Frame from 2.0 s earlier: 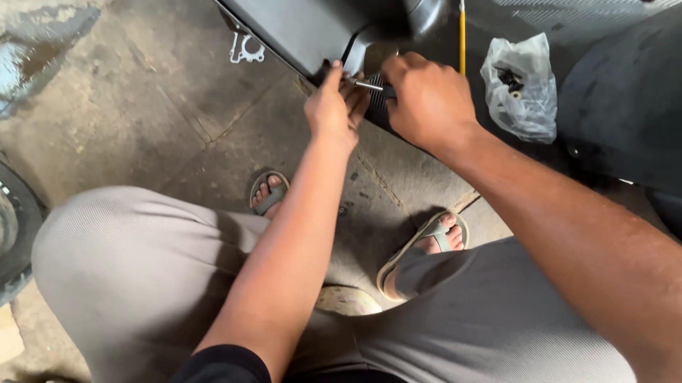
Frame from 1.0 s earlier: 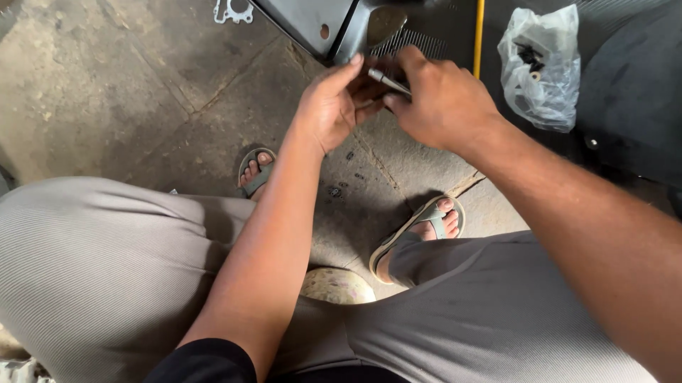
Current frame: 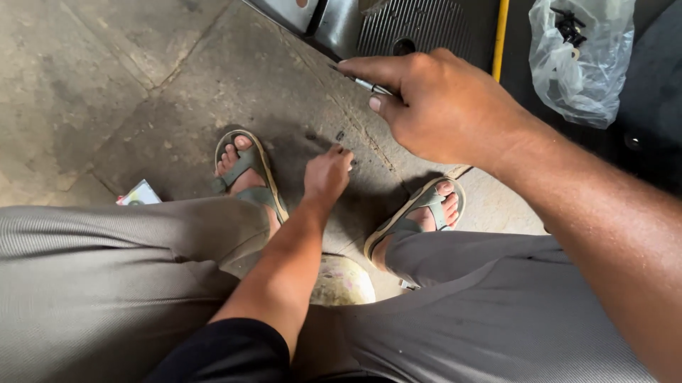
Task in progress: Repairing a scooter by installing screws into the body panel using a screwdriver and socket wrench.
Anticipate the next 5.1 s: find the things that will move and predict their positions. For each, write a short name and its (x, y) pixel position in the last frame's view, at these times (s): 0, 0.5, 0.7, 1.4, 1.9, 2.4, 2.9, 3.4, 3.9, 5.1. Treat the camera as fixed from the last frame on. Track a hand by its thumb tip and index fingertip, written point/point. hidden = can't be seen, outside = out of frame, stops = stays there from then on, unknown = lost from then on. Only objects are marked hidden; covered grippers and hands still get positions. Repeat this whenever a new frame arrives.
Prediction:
black-handled socket screwdriver: (382, 90) (373, 90) (372, 91) (377, 96) (376, 88) (347, 74) (331, 76) (326, 75) (334, 60) (359, 80)
small metal screw: hidden (338, 144) (336, 133) (325, 53) (338, 56) (307, 55) (299, 58) (292, 61) (297, 58) (285, 55)
left hand: (345, 167)/(347, 161) (336, 149)/(336, 141) (328, 148)/(327, 144) (322, 62)/(326, 48) (337, 71)/(333, 56) (269, 53)/(247, 47) outside (273, 1)/outside (271, 2)/outside (311, 56)/(326, 68)
right hand: (371, 105)/(344, 66) (368, 108)/(337, 64) (370, 110)/(339, 59) (361, 112)/(340, 59) (364, 106)/(351, 39) (340, 88)/(319, 45) (324, 88)/(301, 56) (324, 86)/(300, 55) (319, 74)/(305, 51) (358, 95)/(358, 51)

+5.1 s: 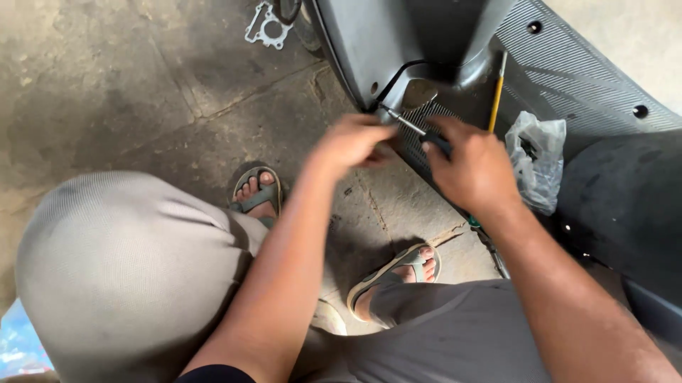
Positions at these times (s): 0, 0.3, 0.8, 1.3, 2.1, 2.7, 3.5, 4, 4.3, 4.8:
left hand: (383, 111)/(386, 122) (292, 24)/(315, 19) (294, 30)/(311, 13) (295, 31)/(310, 15) (292, 31)/(310, 16) (293, 33)/(310, 17) (296, 32)/(310, 13) (293, 34)/(308, 15) (292, 35)/(308, 16) (297, 32)/(314, 14)
right hand: (426, 147)/(432, 119) (430, 145)/(433, 128) (427, 145)/(434, 141) (426, 134)/(430, 150) (434, 145)/(444, 133) (435, 138)/(443, 126) (425, 146)/(435, 133) (427, 147)/(437, 146) (425, 150)/(439, 143) (426, 138)/(429, 150)

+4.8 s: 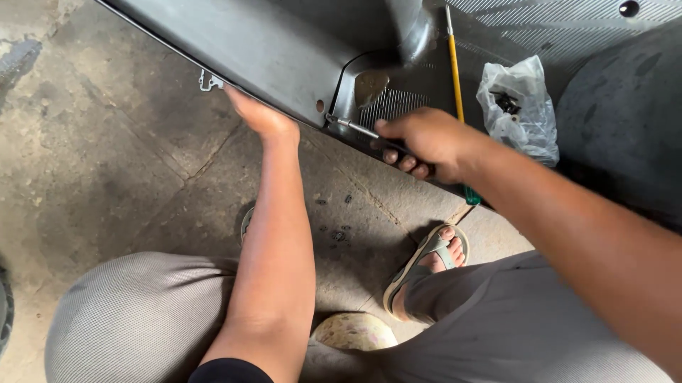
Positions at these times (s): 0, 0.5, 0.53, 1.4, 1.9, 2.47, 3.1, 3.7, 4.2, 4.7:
black-handled socket screwdriver: (386, 141) (383, 131) (391, 127) (345, 107) (342, 105) (337, 109) (333, 111) (336, 109) (333, 104) (338, 97)
left hand: (225, 79)/(236, 54) (225, 82)/(233, 57) (227, 80)/(233, 56) (168, 52)/(173, 15) (170, 64)/(184, 24) (165, 67)/(181, 21) (171, 67)/(185, 25) (162, 63)/(177, 24) outside (77, 171)/(80, 160)
right hand: (377, 133)/(389, 141) (382, 134)/(389, 142) (386, 137)/(393, 138) (334, 122)/(335, 110) (331, 127)/(326, 108) (333, 123)/(336, 115) (326, 120)/(329, 113) (329, 122)/(334, 121) (327, 119)/(325, 113) (330, 119)/(331, 111)

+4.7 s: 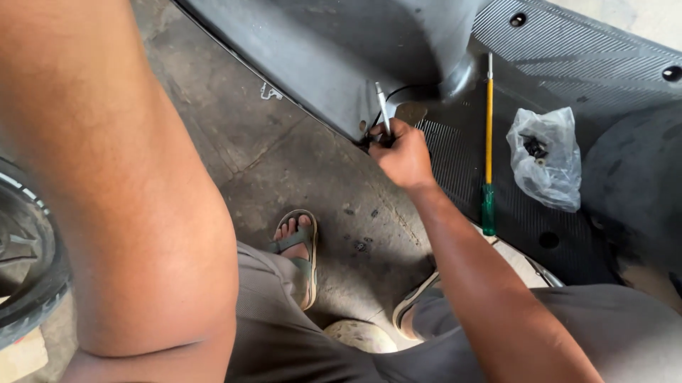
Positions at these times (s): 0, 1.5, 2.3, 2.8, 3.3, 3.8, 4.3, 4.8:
black-handled socket screwdriver: (387, 126) (563, 121) (463, 179) (422, 183) (409, 181) (441, 187) (432, 157) (425, 154)
small dark screw: hidden hidden (439, 163) (384, 148) (389, 152) hidden hidden hidden
left hand: (165, 153)/(168, 145) (368, 128)/(362, 128) (431, 160)/(441, 155) (375, 144)/(383, 144) (386, 149)/(394, 153) (381, 145)/(386, 134) (369, 126)/(370, 123) (372, 129)/(373, 127)
right hand: (377, 144)/(379, 137) (549, 140)/(553, 127) (438, 173)/(442, 182) (417, 192)/(413, 173) (406, 190)/(394, 149) (424, 175)/(404, 142) (436, 168)/(405, 135) (431, 164)/(401, 137)

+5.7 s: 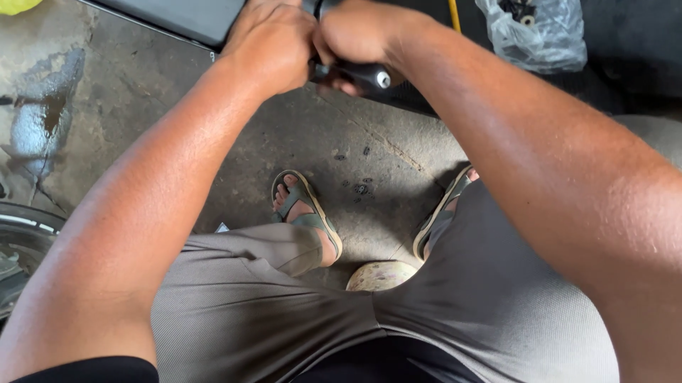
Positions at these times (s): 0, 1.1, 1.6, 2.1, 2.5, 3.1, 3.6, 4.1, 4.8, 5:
black-handled socket screwdriver: (352, 72) (310, 58) (334, 74) (355, 88) (370, 98) (414, 71) stops
small metal screw: (295, 73) (295, 73) (295, 73) (295, 73) (295, 73) (295, 73) (283, 100) stops
left hand: (300, 55)/(305, 52) (279, 62)/(302, 52) unknown
right hand: (322, 52)/(318, 63) (282, 21)/(297, 44) (278, 37)/(294, 50) (311, 18)/(315, 42) (310, 43)/(337, 22) (309, 110)/(309, 81) (288, 102)/(288, 94) (297, 97)/(296, 94) (279, 107)/(293, 93) (282, 97)/(292, 93)

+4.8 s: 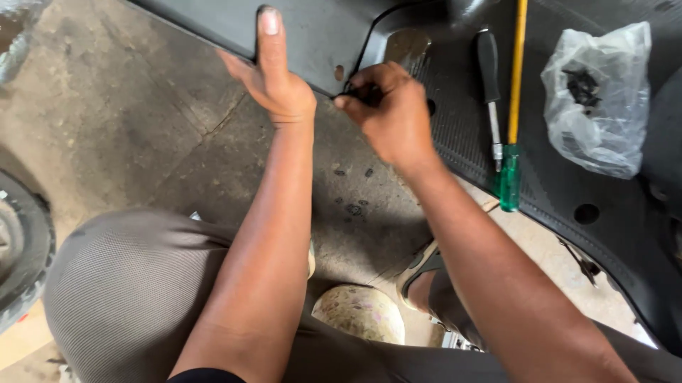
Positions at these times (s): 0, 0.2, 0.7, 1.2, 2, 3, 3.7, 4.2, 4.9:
small metal screw: (345, 92) (343, 93) (352, 89) (351, 88) (346, 88) hidden (358, 84) (370, 85) (362, 84)
left hand: (268, 27)/(228, 4) (269, 24)/(227, 1) (275, 19)/outside (273, 14)/outside (278, 23)/outside (277, 32)/(233, 6) outside outside outside
right hand: (337, 102)/(357, 90) (343, 92)/(354, 88) (351, 103)/(367, 83) (352, 103)/(366, 80) (346, 93)/(351, 84) (359, 107)/(360, 85) (368, 97)/(369, 88) (385, 103)/(388, 64) (366, 97)/(365, 76)

